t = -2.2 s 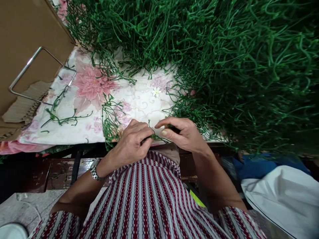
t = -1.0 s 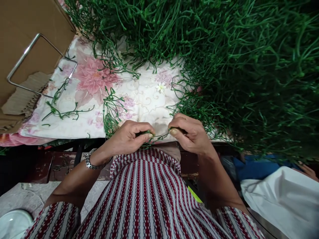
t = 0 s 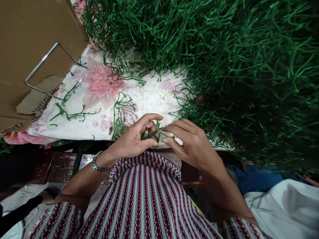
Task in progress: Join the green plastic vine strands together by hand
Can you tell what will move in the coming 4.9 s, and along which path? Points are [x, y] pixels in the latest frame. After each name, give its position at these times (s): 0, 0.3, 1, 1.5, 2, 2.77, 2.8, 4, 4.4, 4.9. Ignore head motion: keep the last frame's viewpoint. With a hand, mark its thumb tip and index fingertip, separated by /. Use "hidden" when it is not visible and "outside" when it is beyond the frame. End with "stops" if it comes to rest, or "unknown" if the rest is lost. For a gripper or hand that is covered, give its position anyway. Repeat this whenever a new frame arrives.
branched green plastic vine strand: [154, 133] [156, 135] [152, 138] [152, 136] [154, 140] [166, 144] [167, 144] [172, 152] [144, 116] [151, 128]
left hand: [156, 142]/[162, 119] [156, 141]/[165, 127] [154, 150]/[166, 123] [150, 143]/[163, 118] [154, 144]/[169, 119] [160, 142]/[158, 149] [161, 142]/[157, 150] [170, 154]/[168, 160] [156, 144]/[151, 151] [160, 161]/[153, 169]
right hand: [168, 140]/[166, 135] [157, 139]/[160, 142] [180, 139]/[174, 144] [172, 138]/[165, 137] [167, 137]/[165, 138] [164, 152]/[168, 144] [163, 151]/[168, 145] [176, 157]/[171, 159] [170, 146]/[170, 149] [168, 161]/[170, 167]

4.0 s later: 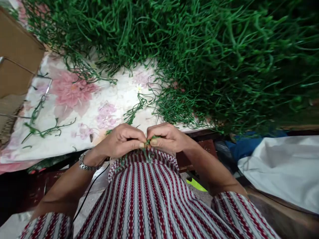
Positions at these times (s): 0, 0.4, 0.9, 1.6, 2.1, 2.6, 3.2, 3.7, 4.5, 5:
branched green plastic vine strand: [148, 143] [117, 114] [125, 124] [124, 116] [118, 106] [108, 106] [122, 119] [130, 130] [147, 123] [152, 129]
left hand: [146, 145]/[145, 151] [135, 138]/[132, 147] [138, 154]/[134, 163] [134, 144]/[134, 153] [126, 136]/[135, 138] [134, 129]/[143, 123] [122, 135]/[127, 136] [128, 126]/[133, 125] [144, 125]/[146, 113] [141, 138]/[147, 127]
right hand: [150, 146]/[150, 149] [148, 137]/[150, 140] [145, 151]/[150, 157] [150, 143]/[151, 148] [184, 104]/[180, 102] [180, 102]/[178, 83] [148, 125]/[146, 126] [145, 130]/[140, 123] [153, 127]/[152, 119] [154, 127]/[151, 129]

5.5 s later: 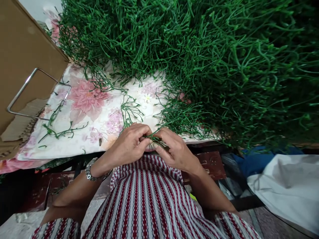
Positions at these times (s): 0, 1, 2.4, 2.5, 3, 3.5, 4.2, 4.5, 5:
branched green plastic vine strand: [154, 138] [151, 143] [144, 151] [144, 152] [142, 156] [137, 131] [136, 139] [131, 129] [135, 125]
left hand: [149, 138]/[149, 142] [147, 146]/[142, 151] [136, 148]/[131, 155] [134, 149]/[130, 157] [129, 151]/[127, 160] [139, 132]/[136, 140] [136, 145]/[121, 152] [134, 130]/[126, 141] [135, 121]/[129, 134]
right hand: [155, 146]/[154, 142] [152, 145]/[151, 148] [152, 148]/[154, 154] [152, 149]/[155, 155] [156, 152]/[157, 160] unknown

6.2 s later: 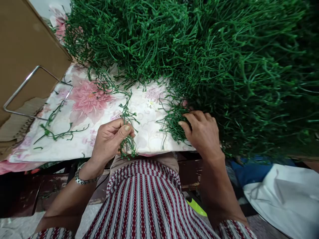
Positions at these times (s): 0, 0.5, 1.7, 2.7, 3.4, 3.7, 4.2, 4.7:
branched green plastic vine strand: [127, 133] [125, 115] [129, 140] [153, 160] [154, 163] [154, 162] [156, 178] [151, 162]
left hand: [130, 125]/[130, 133] [148, 134]/[144, 138] [130, 140]/[131, 142] [153, 162]/[153, 162] [153, 166]/[153, 168] [154, 163]/[152, 167] [156, 180]/[153, 186] [153, 159]/[159, 157]
right hand: [182, 122]/[185, 116] [176, 124]/[172, 116] [137, 153]/[135, 135] [156, 163]/[156, 161] [162, 164]/[157, 162] [166, 162]/[161, 163] [164, 178]/[164, 184] [149, 163]/[149, 150]

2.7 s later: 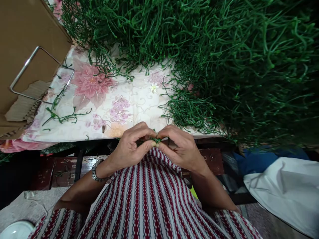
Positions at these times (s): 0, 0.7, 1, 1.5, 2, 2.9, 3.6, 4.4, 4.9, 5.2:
branched green plastic vine strand: [155, 140] [157, 145] [157, 144] [157, 157] [153, 143] [153, 148] [137, 149] [152, 136] [152, 159] [134, 147]
left hand: [155, 142]/[155, 142] [155, 147]/[155, 149] [156, 145]/[154, 149] [157, 158]/[154, 164] [155, 140]/[161, 138] [150, 146]/[145, 155] [149, 137]/[153, 139] [152, 136]/[150, 136] [151, 161]/[142, 166] [136, 141]/[136, 142]
right hand: [158, 143]/[158, 141] [164, 146]/[159, 144] [168, 145]/[163, 146] [165, 157]/[165, 163] [151, 144]/[151, 132] [160, 148]/[161, 154] [162, 139]/[158, 143] [153, 139]/[153, 141] [153, 164]/[160, 166] [190, 122]/[190, 127]

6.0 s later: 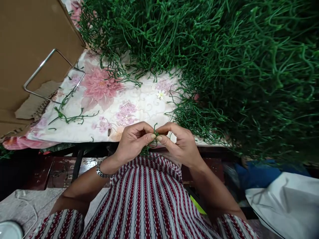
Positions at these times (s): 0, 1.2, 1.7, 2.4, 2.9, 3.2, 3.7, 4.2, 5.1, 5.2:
branched green plastic vine strand: [152, 139] [154, 147] [155, 149] [155, 145] [154, 155] [149, 163] [151, 148] [149, 162] [147, 141] [151, 140]
left hand: [156, 135]/[153, 137] [155, 143]/[152, 146] [154, 150]/[151, 150] [154, 144]/[152, 150] [151, 155]/[147, 161] [154, 154]/[150, 158] [152, 141]/[153, 142] [151, 139]/[151, 143] [154, 119]/[152, 120] [153, 123]/[153, 118]
right hand: [157, 138]/[156, 134] [158, 147]/[158, 147] [157, 151]/[158, 150] [158, 147]/[156, 147] [157, 159]/[163, 164] [167, 155]/[163, 158] [150, 152]/[152, 145] [154, 151]/[154, 152] [151, 142]/[152, 142] [155, 140]/[155, 141]

